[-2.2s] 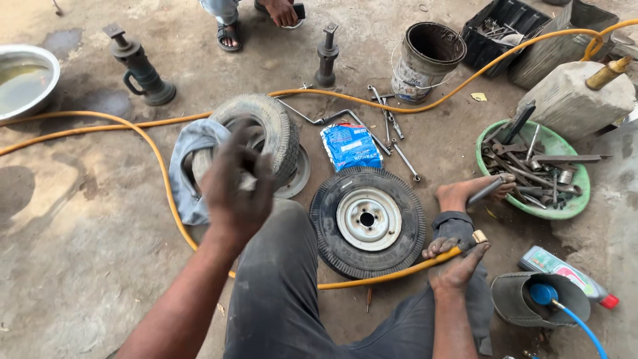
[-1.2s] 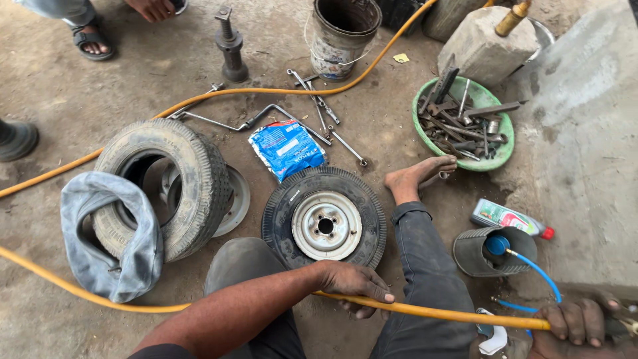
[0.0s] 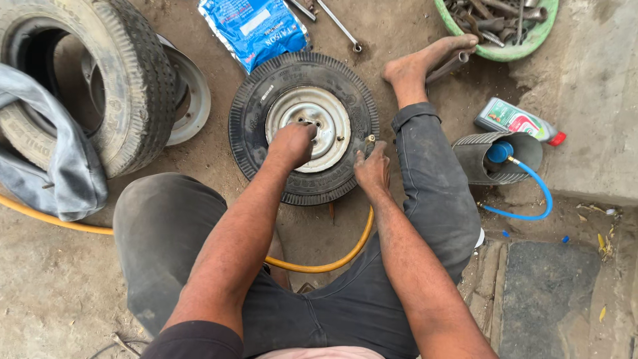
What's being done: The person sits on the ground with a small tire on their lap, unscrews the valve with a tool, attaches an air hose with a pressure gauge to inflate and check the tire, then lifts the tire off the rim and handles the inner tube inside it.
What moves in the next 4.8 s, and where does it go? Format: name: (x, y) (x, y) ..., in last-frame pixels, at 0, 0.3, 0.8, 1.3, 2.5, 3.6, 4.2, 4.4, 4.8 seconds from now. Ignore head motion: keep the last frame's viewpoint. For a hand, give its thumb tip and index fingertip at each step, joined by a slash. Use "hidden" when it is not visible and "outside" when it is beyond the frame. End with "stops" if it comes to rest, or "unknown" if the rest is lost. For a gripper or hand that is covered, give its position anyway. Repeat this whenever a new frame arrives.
orange air hose with brass chuck: (334, 265) (334, 260) (358, 230) (355, 234) (313, 226) (331, 210) stops
left hand: (305, 140)/(315, 135) (337, 140)/(342, 132) (344, 143)/(346, 137) (345, 142)/(344, 137) (329, 156)/(337, 147) (335, 155)/(338, 153) (337, 154)/(338, 151) (341, 154)/(341, 151) (342, 147)/(339, 144)
right hand: (358, 150)/(375, 144) (346, 152)/(374, 136) (347, 149)/(375, 141) (355, 143)/(382, 138) (430, 44)/(480, 1) (384, 120)/(394, 109) (367, 233)/(372, 234) (378, 237)/(383, 240) (407, 233)/(427, 222)

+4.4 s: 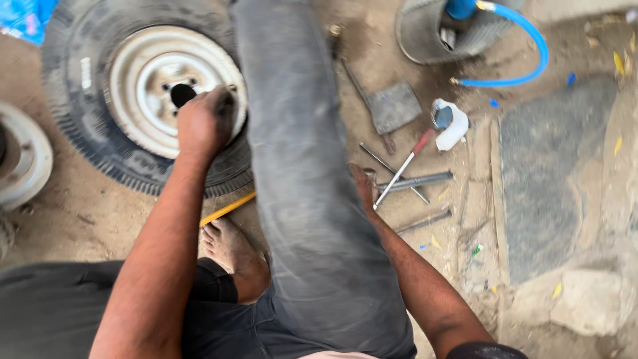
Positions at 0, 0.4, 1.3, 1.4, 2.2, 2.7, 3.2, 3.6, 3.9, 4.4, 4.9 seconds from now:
orange air hose with brass chuck: (229, 207) (229, 207) (229, 207) (229, 207) (229, 207) (229, 207) (229, 207) (231, 220) (228, 230) (144, 169) (150, 166)
long red-handled screwdriver: (405, 167) (405, 167) (381, 205) (416, 182) (243, 141) (231, 119) (256, 81) (252, 84) (248, 93) (268, 95) (257, 96)
left hand: (235, 97)/(232, 92) (231, 86)/(228, 82) (224, 88)/(226, 72) (225, 92)/(232, 66) (235, 85)/(236, 82) (236, 85)/(232, 83) (230, 83)/(223, 61) (312, 133)/(311, 120) (307, 148)/(307, 122) (127, 204)/(136, 200) (116, 109)/(112, 95)
right hand: (333, 166)/(340, 166) (366, 144)/(385, 122) outside (439, 103)/(442, 50) (326, 154)/(312, 131) (315, 116)/(305, 105) (326, 70)/(325, 45) (321, 52)/(318, 30) (312, 55)/(307, 32) (315, 69)/(315, 48) (311, 75)/(307, 58)

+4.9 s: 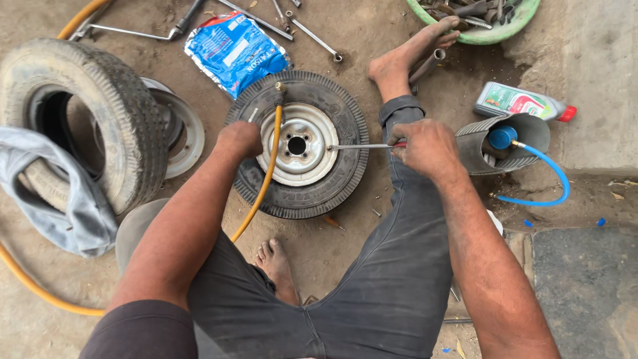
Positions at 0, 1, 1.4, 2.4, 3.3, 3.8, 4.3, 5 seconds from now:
orange air hose with brass chuck: (267, 179) (308, 216) (89, 296) outside outside (128, 319) (299, 216) (93, 306)
left hand: (255, 144)/(254, 136) (333, 152)/(321, 149) (326, 153)/(320, 149) (328, 151)/(320, 146) (331, 151)/(322, 146) (329, 158)/(323, 148) (331, 154)/(318, 142) (330, 155)/(320, 150)
right hand: (393, 153)/(394, 143) (392, 152)/(392, 141) (390, 149)/(390, 140) (393, 144)/(394, 134) (396, 141)/(396, 130) (395, 141)/(397, 130) (393, 149)/(392, 138) (390, 144)/(389, 133)

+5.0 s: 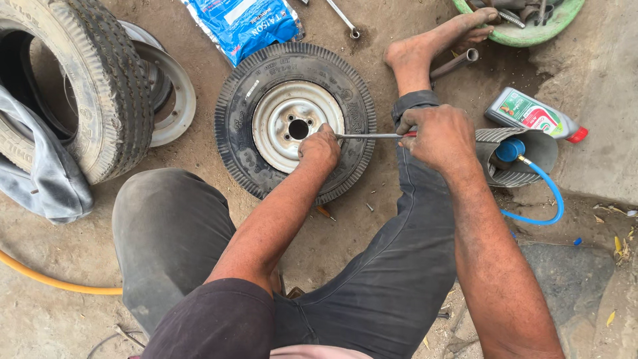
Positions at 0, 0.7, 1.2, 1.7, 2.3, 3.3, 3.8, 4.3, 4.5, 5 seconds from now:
orange air hose with brass chuck: (65, 287) (83, 290) (68, 286) (97, 287) (85, 288) (87, 290) (90, 292) (91, 291) (91, 291) (81, 289)
left hand: (331, 141)/(321, 133) (334, 140)/(324, 132) (336, 136)/(325, 126) (334, 135)/(324, 126) (334, 133)/(325, 128) (335, 148)/(328, 135) (332, 152)/(325, 135) stops
right hand: (401, 145)/(403, 133) (403, 140)/(404, 128) (404, 135)/(405, 122) (406, 136)/(409, 122) (407, 139)/(410, 125) (411, 141)/(413, 126) (410, 145)/(415, 131) stops

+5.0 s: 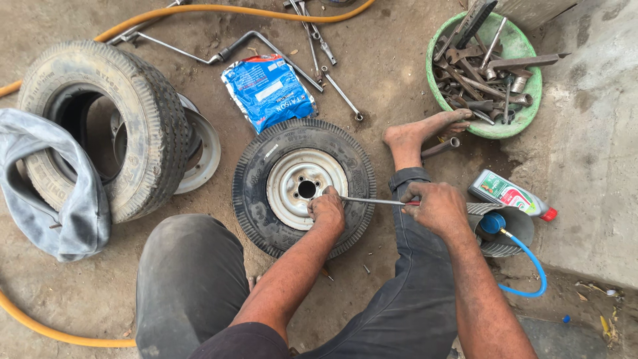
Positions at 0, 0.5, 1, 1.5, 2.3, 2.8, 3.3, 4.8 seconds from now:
orange air hose with brass chuck: (65, 336) outside (166, 10) (21, 316) (24, 320) (29, 323) (28, 322) (41, 330)
left hand: (331, 218)/(324, 198) (331, 205)/(324, 194) (329, 214)/(326, 200) (332, 206)/(325, 192) (332, 209)/(324, 192) (331, 214)/(324, 193) stops

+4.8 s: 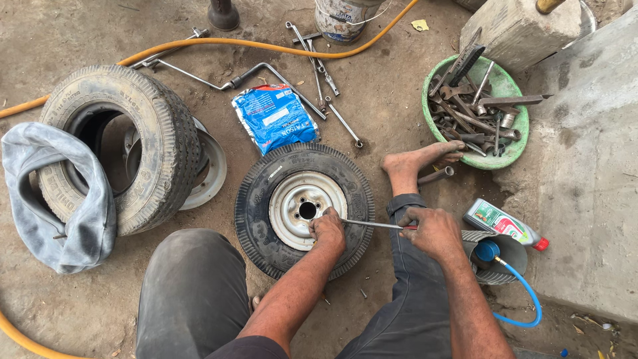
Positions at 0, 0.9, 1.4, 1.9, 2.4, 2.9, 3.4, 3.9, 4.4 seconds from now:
orange air hose with brass chuck: (28, 344) (27, 342) (32, 344) (35, 346) outside (6, 330) (34, 346) (42, 349) (43, 350)
left hand: (332, 237)/(322, 213) (333, 240)/(322, 214) (331, 240)/(322, 215) (331, 240)/(321, 213) (333, 222)/(325, 216) (330, 229)/(325, 216) (331, 235)/(326, 221) stops

